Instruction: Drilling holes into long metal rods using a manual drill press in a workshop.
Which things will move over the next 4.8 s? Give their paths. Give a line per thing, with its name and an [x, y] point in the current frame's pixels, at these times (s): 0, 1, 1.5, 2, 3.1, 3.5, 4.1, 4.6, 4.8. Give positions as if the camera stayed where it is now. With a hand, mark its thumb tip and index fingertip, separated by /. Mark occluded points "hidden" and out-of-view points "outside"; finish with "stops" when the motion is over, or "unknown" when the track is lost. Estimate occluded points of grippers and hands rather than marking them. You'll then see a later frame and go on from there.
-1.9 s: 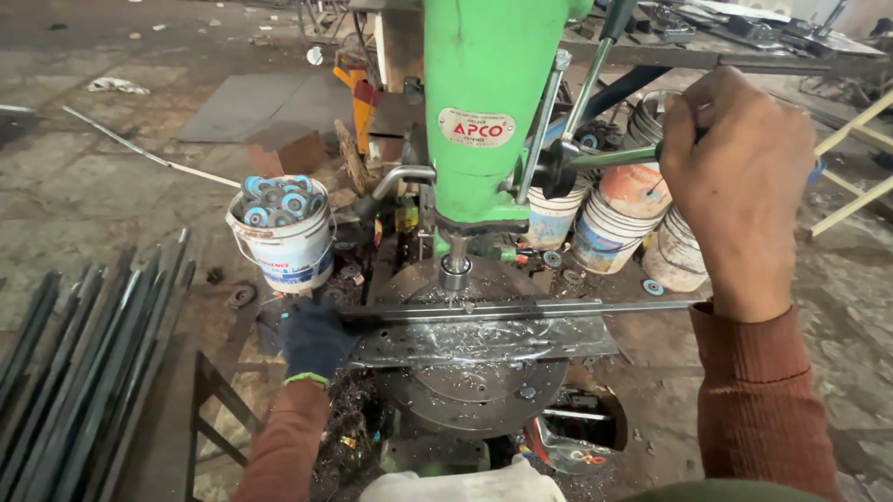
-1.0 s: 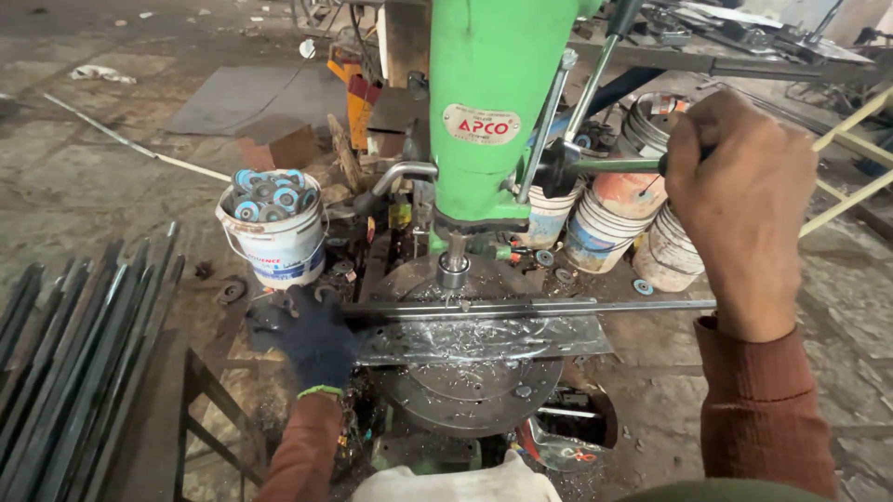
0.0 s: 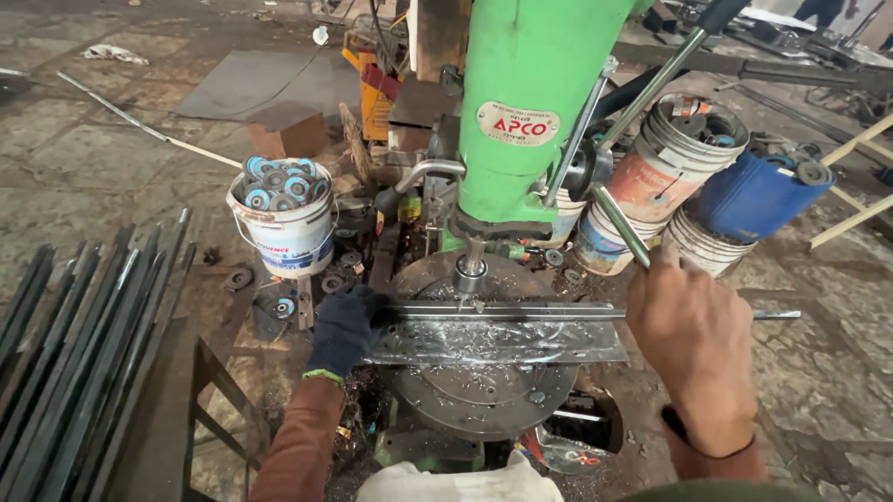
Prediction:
long square metal rod: [575, 315] [576, 313] [572, 314] [578, 313] [592, 317] [575, 316] [557, 333] [557, 335] [549, 340]
drill press feed handle with black grips: [617, 220] [601, 227] [591, 231] [581, 229] [579, 217] [592, 234] [654, 167] stops
left hand: [393, 316]/[386, 303] [393, 318]/[385, 303] [390, 319]/[382, 305] [385, 315]/[383, 299] [380, 320]/[381, 305] [385, 318]/[378, 306] [393, 351]/[380, 332] [370, 366]/[365, 361] [369, 375]/[363, 367]
right hand: [646, 270]/[660, 271] [624, 285]/[638, 290] [584, 300]/[601, 300] [566, 271]/[566, 281] [557, 243]/[557, 257] [585, 301]/[606, 294] [753, 101]/[748, 102] [751, 103]/[746, 99] [742, 103]/[742, 103]

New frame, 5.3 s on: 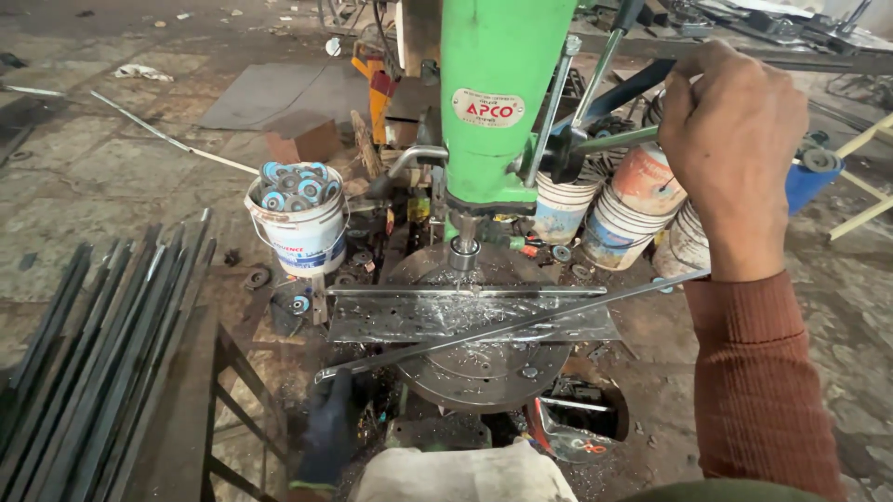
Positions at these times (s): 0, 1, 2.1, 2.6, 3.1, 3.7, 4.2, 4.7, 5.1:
long square metal rod: [530, 319] [58, 371] [255, 443] [1, 182] [337, 286] [179, 313] [216, 308] [218, 299] [219, 297]
drill press feed handle with black grips: [617, 139] [631, 138] hidden hidden [632, 156] [614, 147] [603, 136] [605, 144] [592, 175]
left hand: [352, 385]/[348, 367] outside [255, 428]/[252, 414] [4, 191]/[92, 184] [340, 284]/[333, 279] [296, 326]/[285, 313] [322, 310]/[302, 296] [330, 301]/[323, 283] [330, 302]/[324, 283]
right hand: [686, 81]/[686, 79] [711, 93]/[710, 89] unknown

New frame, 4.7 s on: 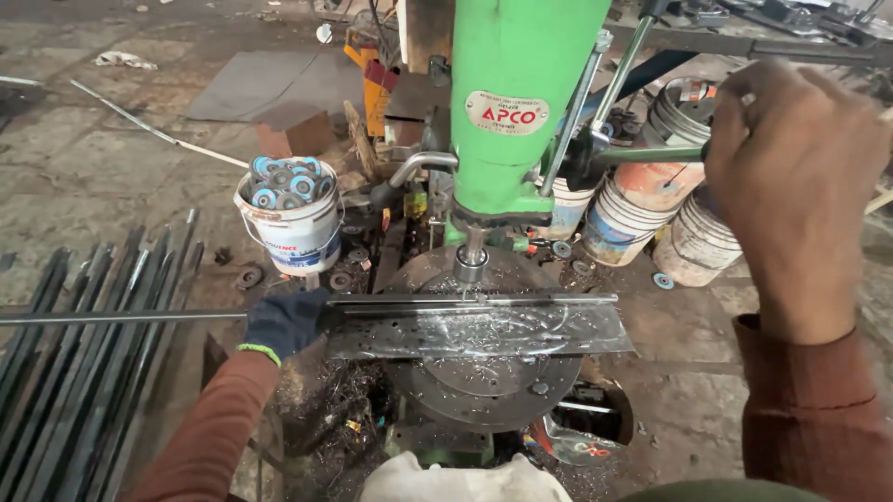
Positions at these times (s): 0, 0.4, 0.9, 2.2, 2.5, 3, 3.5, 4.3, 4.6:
long square metal rod: [216, 315] [217, 314] [216, 312] [213, 313] [214, 312] [213, 307] [212, 312] [187, 308] [194, 308]
drill press feed handle with black grips: [647, 155] [627, 186] [617, 208] [609, 210] [612, 213] [612, 210] [608, 221] [584, 221] [577, 221]
right hand: [744, 111]/[740, 109] [681, 193]/[688, 229] [655, 260]/[671, 260] [641, 259]/[657, 272] [635, 267]/[660, 272] [636, 266]/[660, 254] [624, 285]/[651, 301] [574, 280]/[584, 286] [562, 267]/[562, 270]

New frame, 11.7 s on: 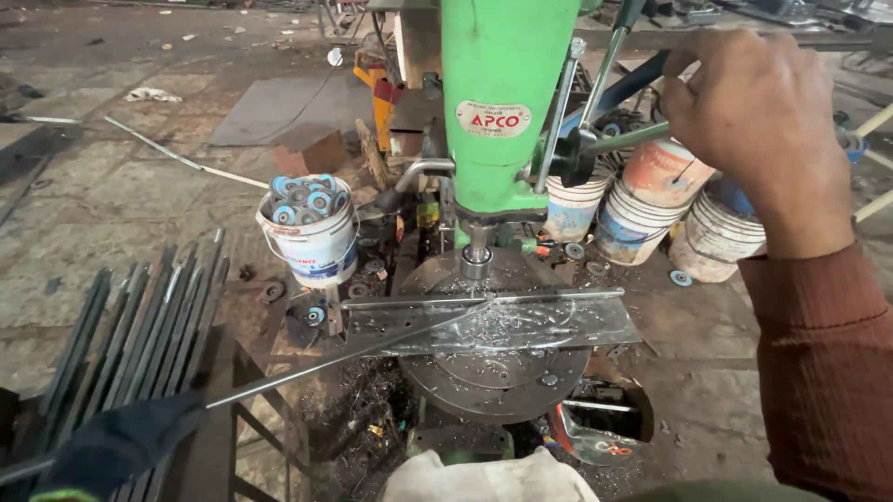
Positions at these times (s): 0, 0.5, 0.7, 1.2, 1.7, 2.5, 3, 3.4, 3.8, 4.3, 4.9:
long square metal rod: hidden hidden hidden [263, 310] [254, 310] [252, 313] [246, 313] [243, 316] stops
drill press feed handle with black grips: [624, 139] [619, 137] [617, 140] [613, 170] [596, 196] [602, 181] [599, 202] [595, 204] [592, 210] [588, 214] [579, 222]
right hand: [679, 72]/[674, 65] [668, 79]/[669, 79] [667, 89]/[665, 85] [654, 195]/[662, 199] [615, 262]/[629, 225] [633, 227]/[655, 230] [620, 266]/[637, 264] [611, 265]/[628, 258] [606, 268]/[616, 251] [600, 277]/[614, 266] [565, 265]/[567, 273]

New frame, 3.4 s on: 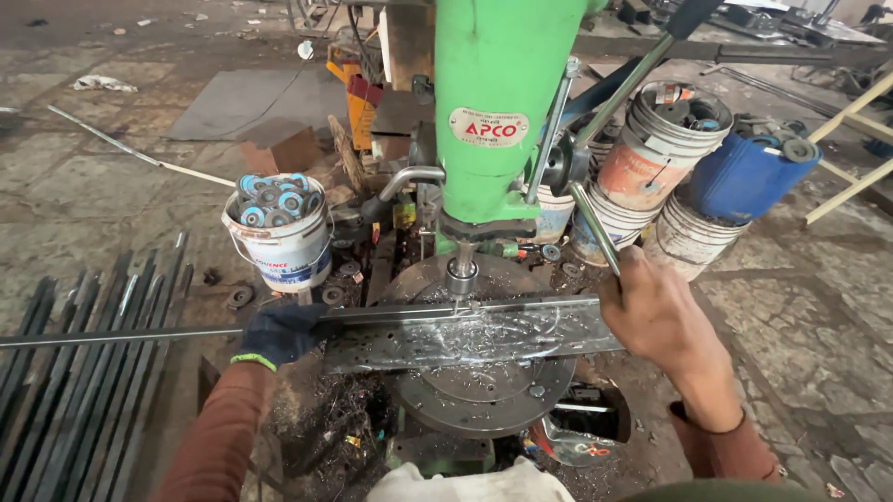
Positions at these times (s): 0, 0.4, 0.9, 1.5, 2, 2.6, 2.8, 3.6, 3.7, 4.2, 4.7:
long square metal rod: [212, 332] [213, 330] [205, 332] [207, 334] [223, 337] [218, 332] [216, 325] [246, 335] [257, 335] [264, 326] [265, 328]
drill press feed handle with black grips: [593, 220] [590, 227] [585, 230] [571, 235] [566, 244] [570, 239] [591, 243] [634, 170] [635, 175] [627, 175] [596, 220]
left hand: [329, 331]/[327, 305] [333, 328]/[329, 309] [332, 331]/[327, 311] [334, 338]/[331, 317] [334, 342]/[321, 326] [336, 334]/[322, 310] [332, 332]/[321, 310] [294, 338]/[275, 327] [322, 333]/[298, 322] [341, 326]/[325, 309] [336, 328]/[314, 316]
right hand: [610, 284]/[627, 278] [605, 288]/[614, 270] [598, 296]/[611, 285] [556, 279]/[558, 287] [553, 280]/[551, 283] [551, 272]/[557, 273] [587, 312]/[606, 308] [713, 128]/[706, 121] [710, 127]/[702, 121] [703, 156]/[697, 173] [620, 266]/[641, 259]

